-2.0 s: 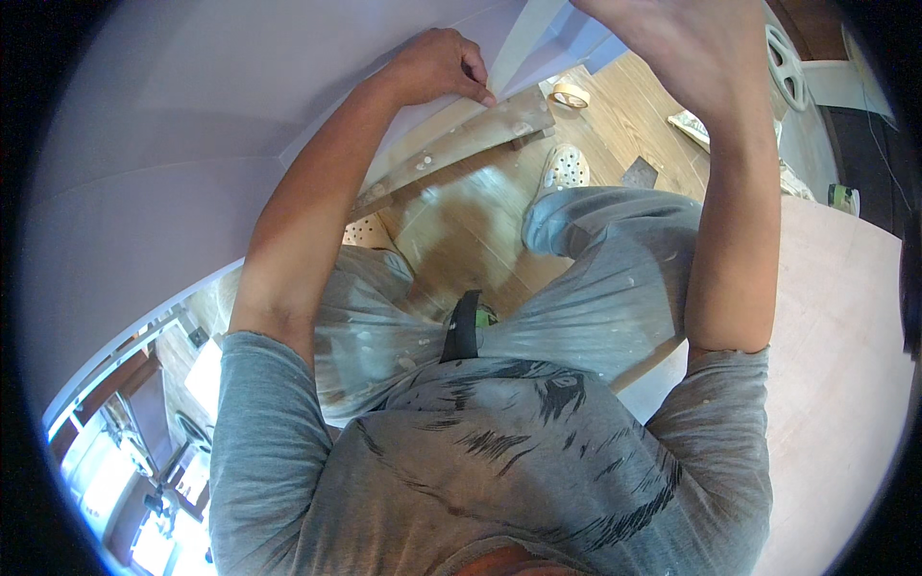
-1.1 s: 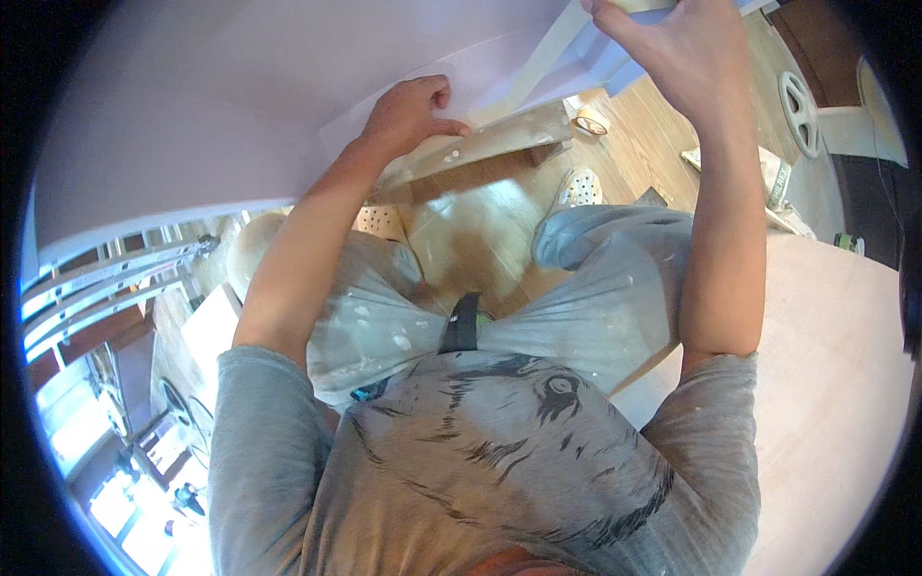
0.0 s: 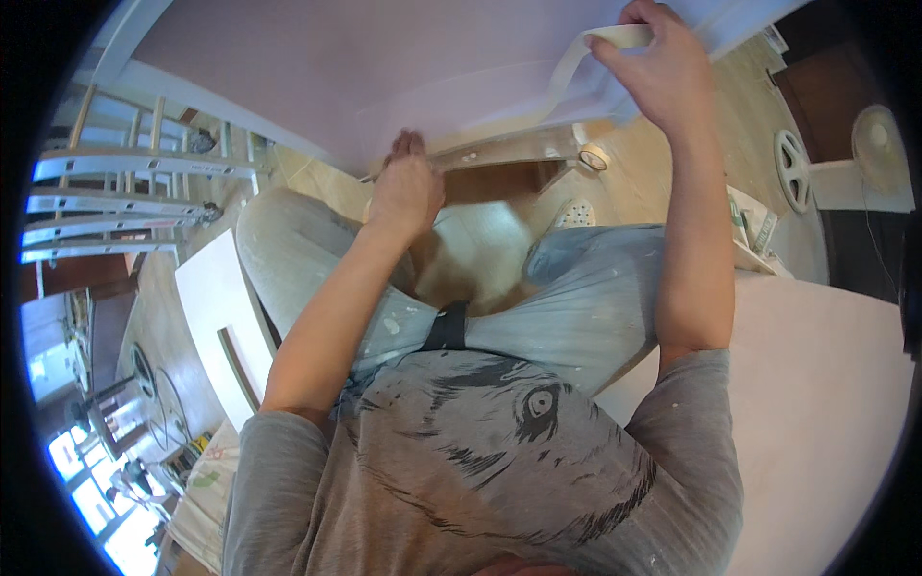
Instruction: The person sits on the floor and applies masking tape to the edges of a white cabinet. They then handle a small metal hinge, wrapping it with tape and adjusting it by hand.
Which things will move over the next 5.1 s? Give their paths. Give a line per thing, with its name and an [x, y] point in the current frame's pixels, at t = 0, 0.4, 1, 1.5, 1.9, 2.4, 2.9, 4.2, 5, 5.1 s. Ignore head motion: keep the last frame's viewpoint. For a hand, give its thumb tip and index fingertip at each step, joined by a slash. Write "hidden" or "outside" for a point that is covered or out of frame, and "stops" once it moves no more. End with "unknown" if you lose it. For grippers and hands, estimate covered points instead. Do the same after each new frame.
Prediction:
roll of cream masking tape: [619, 36] [617, 43] [580, 43] [582, 59] [582, 74] [579, 75] [579, 78] [580, 85] [573, 83] [574, 81]
left hand: [434, 172]/[411, 132] [599, 65]/[594, 31] [558, 64]/[548, 51] [563, 81]/[551, 63] [566, 96]/[557, 83] [563, 95]/[554, 84] [563, 98]/[555, 87] [563, 106]/[554, 94] [555, 101]/[549, 89] [555, 100]/[550, 88]
right hand: [605, 42]/[635, 31] [614, 46]/[638, 33] [589, 148]/[575, 105] [594, 153]/[590, 112] [605, 157]/[597, 112] [610, 156]/[598, 115] [611, 157]/[597, 117] [613, 155]/[600, 117] [593, 165]/[592, 115] [584, 169]/[574, 114]

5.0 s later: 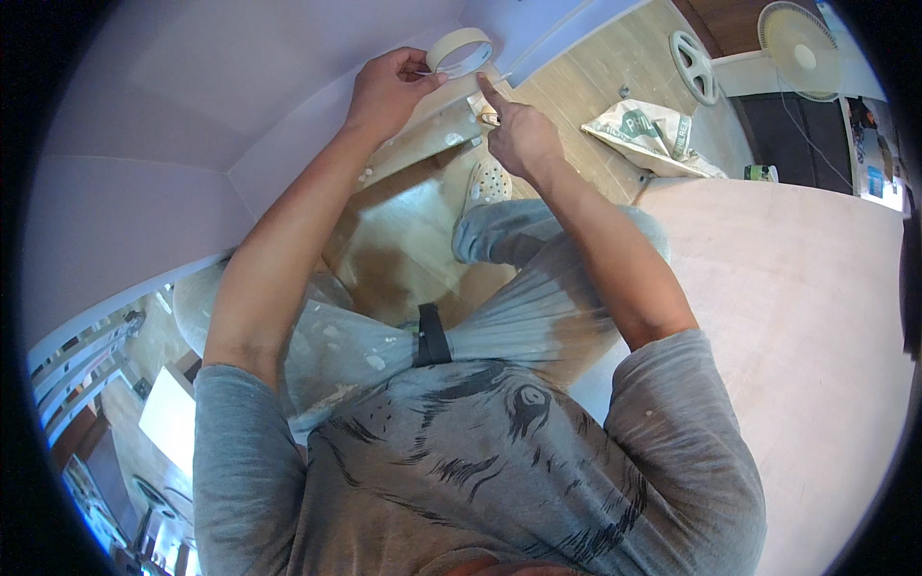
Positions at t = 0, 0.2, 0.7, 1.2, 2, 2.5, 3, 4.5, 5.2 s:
roll of cream masking tape: [460, 53] [460, 50] [453, 52] [455, 52] [459, 49] [456, 53] [452, 55] [443, 72] [438, 75]
small flat metal piece wrapped in masking tape: hidden hidden hidden hidden [520, 124] [498, 103] [487, 85] stops
left hand: [444, 79]/[433, 67] [443, 78]/[433, 65] [440, 81]/[430, 72] [438, 79]/[430, 73] [449, 79]/[438, 73] [446, 80]/[432, 74] [441, 83]/[431, 75] [429, 100]/[426, 90] [426, 104]/[421, 94]
right hand: [500, 133]/[485, 79] [492, 141]/[466, 85] [461, 166]/[419, 118] [468, 158]/[435, 106] [509, 141]/[509, 122] [504, 107]/[500, 105] [492, 90]/[491, 96] [481, 87]/[484, 94] [483, 86]/[487, 92]

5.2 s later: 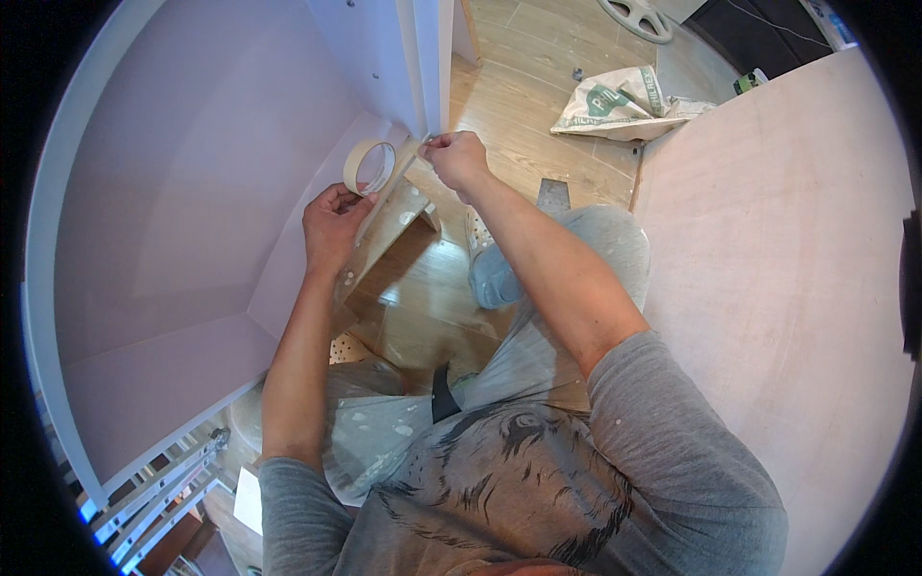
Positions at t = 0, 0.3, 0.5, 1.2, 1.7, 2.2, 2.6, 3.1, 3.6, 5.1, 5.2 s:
roll of cream masking tape: [370, 167] [372, 166] [370, 168] [374, 172] [370, 172] [370, 173] [370, 173] [330, 196] [303, 238] [308, 351] [308, 351]
small flat metal piece wrapped in masking tape: [426, 143] [427, 146] [428, 148] [426, 147] [426, 148] [426, 150] [430, 152] [416, 152] [394, 185] [367, 421] [366, 421]
left hand: [372, 197]/[366, 189] [372, 195]/[367, 188] [374, 196]/[367, 189] [379, 202]/[371, 197] [375, 200]/[368, 192] [375, 202]/[368, 195] [373, 201]/[366, 195] [338, 224]/[333, 219] [308, 257]/[292, 253] [390, 440]/[377, 421] [390, 438]/[379, 417]
right hand: [420, 152]/[428, 154] [423, 153]/[430, 154] [425, 155]/[430, 154] [423, 151]/[430, 154] [425, 153]/[431, 155] [427, 155]/[434, 158] [430, 156]/[436, 158] [425, 154]/[428, 157] [406, 186]/[405, 183] [367, 407]/[366, 416] [366, 406]/[363, 417]

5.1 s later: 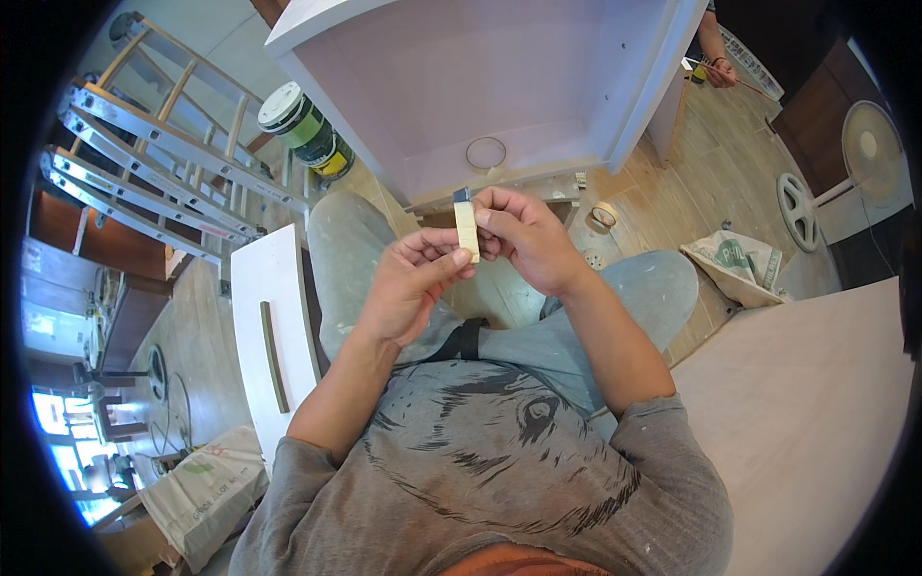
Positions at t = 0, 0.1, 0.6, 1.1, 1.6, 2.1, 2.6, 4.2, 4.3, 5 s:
small flat metal piece wrapped in masking tape: [465, 225] [465, 225] [453, 213] [448, 212] [452, 221] [446, 219] [440, 212] [454, 223] stops
left hand: [461, 254]/[467, 236] [463, 251]/[470, 235] [454, 242]/[454, 229] [447, 242]/[449, 229] [452, 248]/[453, 237] [446, 247]/[444, 235] [442, 243]/[445, 230] [448, 251]/[457, 237] [447, 250]/[456, 236] [454, 252]/[468, 239]
right hand: [480, 211]/[470, 220] [480, 212]/[467, 220] [473, 222]/[470, 222] [479, 217]/[468, 221] [469, 229]/[462, 240] [469, 232]/[463, 236] [468, 226]/[461, 233] [471, 241]/[465, 252] [471, 239]/[464, 251] [474, 230]/[461, 238]

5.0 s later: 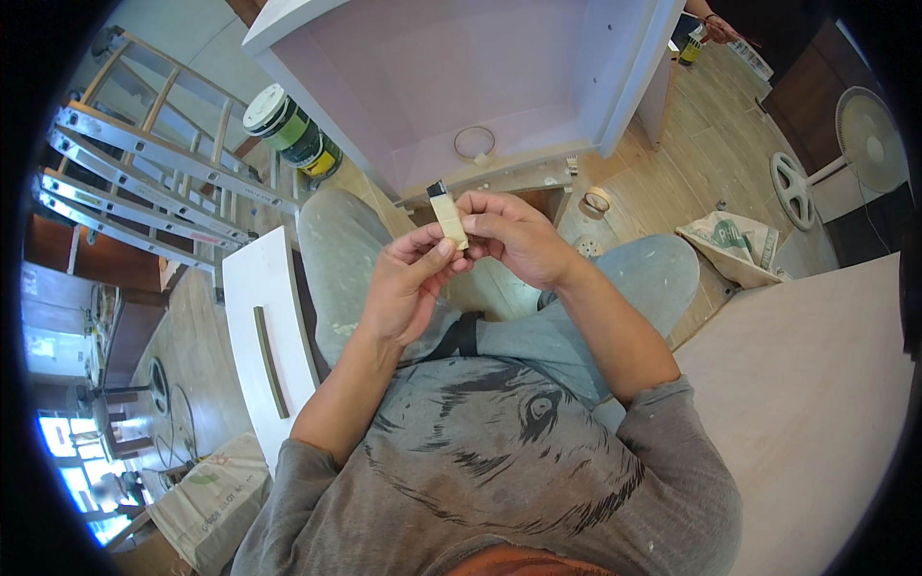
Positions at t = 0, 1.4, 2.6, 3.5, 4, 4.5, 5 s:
small flat metal piece wrapped in masking tape: [447, 215] [452, 201] [403, 198] [409, 213] [409, 236] [414, 230] [428, 233]
crumpled scrap of masking tape: hidden hidden [477, 194] [505, 176] hidden hidden hidden
left hand: [446, 243]/[459, 229] [467, 236]/[457, 214] [401, 218]/[408, 205] [417, 236]/[417, 219] [417, 242]/[418, 226] [423, 246]/[423, 233] [437, 253]/[444, 237]
right hand: [465, 219]/[453, 229] [462, 211]/[462, 211] [489, 185]/[478, 180] [512, 170]/[502, 163] [518, 182]/[517, 186] [464, 239]/[462, 221] [459, 237]/[456, 243]

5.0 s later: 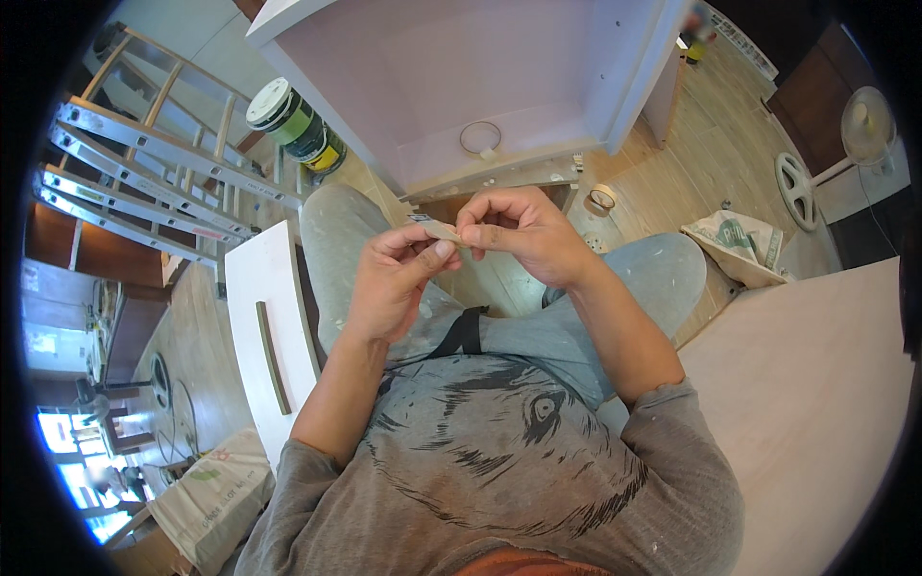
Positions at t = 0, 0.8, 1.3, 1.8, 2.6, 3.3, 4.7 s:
small flat metal piece wrapped in masking tape: [435, 228] [428, 221] [426, 220] [433, 226] [431, 214] [428, 213] [401, 237]
left hand: [444, 248]/[451, 232] [436, 227]/[446, 219] [427, 231]/[434, 230] [408, 222]/[430, 217] [422, 217]/[434, 211] [418, 209]/[440, 200] [424, 219]/[432, 211]
right hand: [466, 232]/[463, 238] [466, 203]/[463, 214] [454, 224]/[446, 218] [461, 209]/[454, 222] [472, 189]/[468, 196] [464, 207]/[448, 213] [444, 239]/[448, 238]

